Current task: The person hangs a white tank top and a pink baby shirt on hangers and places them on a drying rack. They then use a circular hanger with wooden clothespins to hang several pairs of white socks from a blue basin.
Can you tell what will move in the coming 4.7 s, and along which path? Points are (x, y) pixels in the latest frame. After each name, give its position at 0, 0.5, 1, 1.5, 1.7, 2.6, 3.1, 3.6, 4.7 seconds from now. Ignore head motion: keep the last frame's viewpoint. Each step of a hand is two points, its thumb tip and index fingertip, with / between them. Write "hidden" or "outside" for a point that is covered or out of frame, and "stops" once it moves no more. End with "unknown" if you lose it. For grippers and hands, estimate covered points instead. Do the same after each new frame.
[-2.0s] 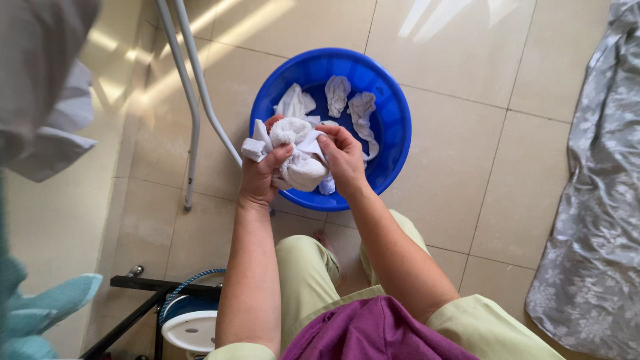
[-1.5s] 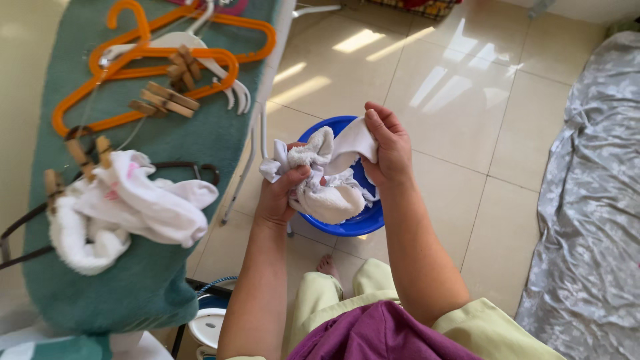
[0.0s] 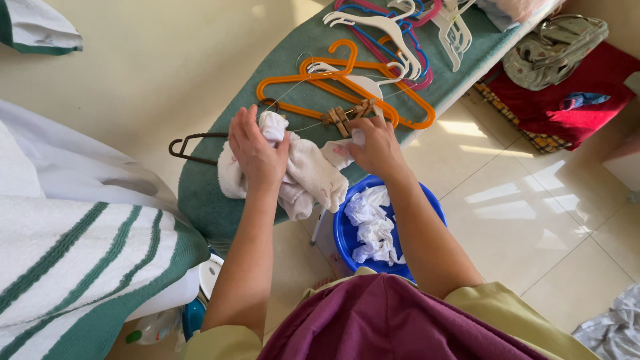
wire hanger with wooden clothespins: (318, 116) (318, 116) (318, 116) (318, 116) (318, 116) (318, 116) (318, 116) (318, 116) (317, 129)
fluffy white sock: (320, 175) (323, 172) (334, 161) (350, 110) (373, 140) (377, 185) (371, 182) (374, 185) (369, 192)
white sock with pink print: (345, 150) (379, 150) (360, 163) (421, 227) (447, 263) (423, 215) (404, 206) (400, 205) (395, 191)
white sock with pink print: (274, 128) (273, 150) stops
left hand: (288, 134)/(257, 108) (337, 195)/(335, 177) (325, 160)/(320, 151) (327, 98)/(338, 65) (357, 123)/(369, 103) (367, 151)/(373, 156) (366, 156)/(370, 159) (369, 162)/(365, 153) (360, 148)/(358, 139)
right hand: (355, 148)/(352, 123) (337, 171)/(322, 152) (359, 157)/(355, 144) (401, 142)/(396, 133) (416, 135)/(414, 124) (386, 150)/(384, 131) (383, 151)/(380, 143) (375, 161)/(377, 153) (365, 135)/(358, 105)

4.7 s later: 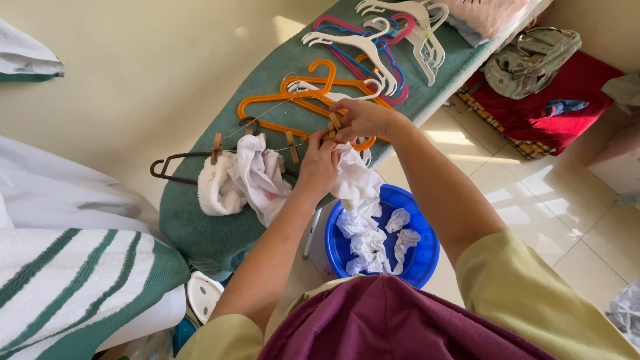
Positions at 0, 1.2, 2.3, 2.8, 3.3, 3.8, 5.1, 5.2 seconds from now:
wire hanger with wooden clothespins: (295, 135) (300, 136) (273, 149) (265, 141) (262, 141) stops
white sock with pink print: (358, 175) (362, 174) (332, 192) stops
white sock with pink print: (255, 160) (255, 160) (248, 168) (247, 168) (249, 173) (237, 169) (287, 143) (286, 146)
left hand: (338, 151)/(335, 143) (334, 153)/(331, 155) (279, 210)/(271, 202) (248, 181)/(245, 181) (230, 168)/(231, 166) (196, 165)/(200, 162) (263, 152)/(263, 145) (269, 152)/(268, 144)
right hand: (341, 138)/(333, 112) (334, 126)/(336, 121) (288, 137)/(287, 131) (271, 161)/(268, 158) (283, 159)/(276, 145) (295, 151)/(290, 143) (298, 148)/(304, 115) (296, 150)/(295, 117)

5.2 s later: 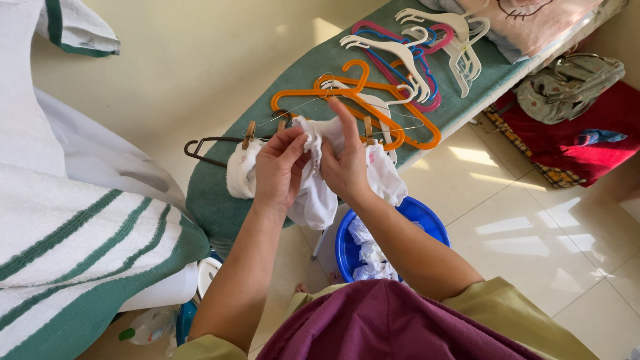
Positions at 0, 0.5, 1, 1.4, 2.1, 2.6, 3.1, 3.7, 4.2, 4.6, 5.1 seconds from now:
wire hanger with wooden clothespins: (310, 112) (310, 112) (310, 112) (310, 112) (310, 112) (310, 112) (310, 112) (321, 133) (322, 134) (322, 135) (316, 136)
white sock with pink print: (318, 135) (323, 134) (333, 132) (339, 133) (359, 134) (356, 198) (362, 191) stops
left hand: (300, 140)/(300, 132) (307, 142)/(313, 143) (336, 150)/(331, 144) (332, 146)/(339, 143) (341, 140)/(339, 131) (343, 163)/(342, 162) (350, 170)/(350, 173) (346, 163)/(341, 161) (345, 163)/(341, 162) (346, 164)/(341, 163) (340, 162)/(345, 162)
right hand: (326, 142)/(330, 108) (329, 140)/(324, 126) (343, 130)/(342, 117) (349, 130)/(345, 118) (354, 129)/(353, 108) (355, 180)/(362, 181) (363, 140)/(361, 133) (341, 143)/(339, 126) (333, 139)/(337, 135) (330, 128)/(338, 133) (331, 129)/(338, 136)

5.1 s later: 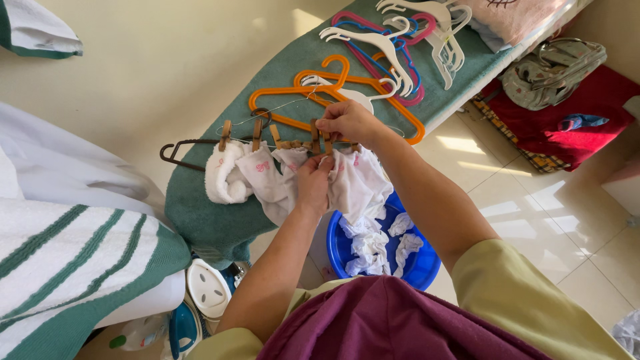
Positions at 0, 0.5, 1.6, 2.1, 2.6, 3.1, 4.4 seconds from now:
wire hanger with wooden clothespins: (298, 132) (299, 129) (290, 134) (291, 114) (298, 137) (303, 136) (231, 31)
black hanger: (195, 154) (195, 154) (195, 154) (195, 154) (195, 154) (195, 154) (270, 146)
left hand: (329, 156)/(334, 155) (321, 149)/(321, 146) (260, 145)/(248, 141) (240, 145)/(232, 139) (264, 119)/(257, 111) (260, 107)/(262, 103) (106, 8)/outside
right hand: (318, 123)/(326, 129) (332, 121)/(338, 122) (317, 145)/(309, 122) (330, 118)/(316, 96) (335, 147)/(320, 133) (347, 157)/(327, 136) (283, 165)/(281, 146)

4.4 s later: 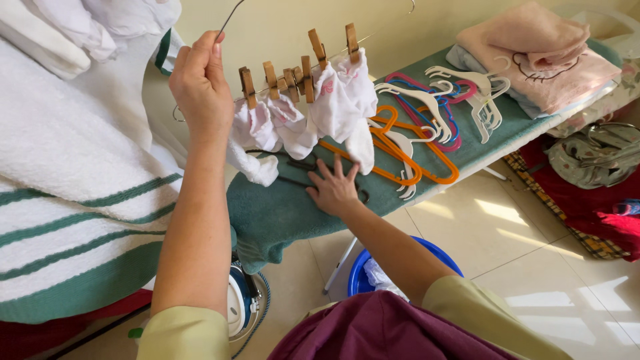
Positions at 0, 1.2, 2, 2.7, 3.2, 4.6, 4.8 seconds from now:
wire hanger with wooden clothespins: (295, 70) (333, 124) (317, 139) (337, 120) (337, 120) hidden hidden
fluffy white sock: (361, 148) hidden (449, 196) (440, 167) stops
black hanger: (300, 172) (344, 113) (344, 113) (344, 113) hidden hidden hidden
lacy white garment: (385, 280) (385, 280) (385, 280) (385, 280) (385, 280) (397, 270) (399, 274)
left hand: (215, 42)/(218, 32) (290, 91)/(293, 84) (278, 129)/(277, 119) (423, 197)/(433, 191) (418, 240)/(426, 234) (382, 262)/(385, 252) (392, 277)/(392, 275)
right hand: (309, 190)/(310, 173) (381, 162)/(378, 153) (457, 190)/(455, 189) (490, 231)/(491, 224) (489, 292)/(491, 289) (434, 293)/(436, 292) (430, 292)/(432, 291)

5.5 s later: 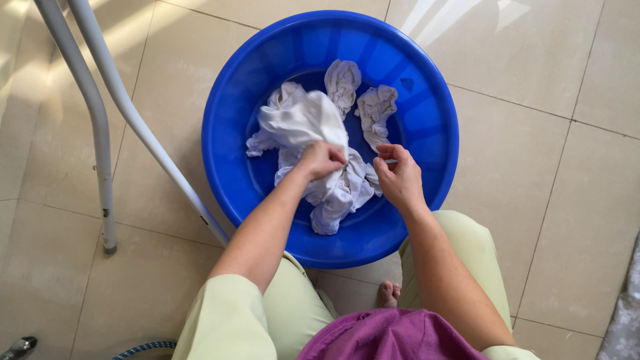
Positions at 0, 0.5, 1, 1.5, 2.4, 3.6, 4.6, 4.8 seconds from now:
smooth white garment: (308, 122) (343, 159) stops
left hand: (337, 166)/(341, 162) (274, 158)/(274, 140) (291, 157)/(297, 137) (276, 109)/(271, 97) (473, 143)/(455, 124) unknown
right hand: (377, 158)/(381, 148) (380, 158)/(384, 148) (377, 160)/(382, 148) (377, 160)/(382, 148) (411, 171)/(434, 117) unknown

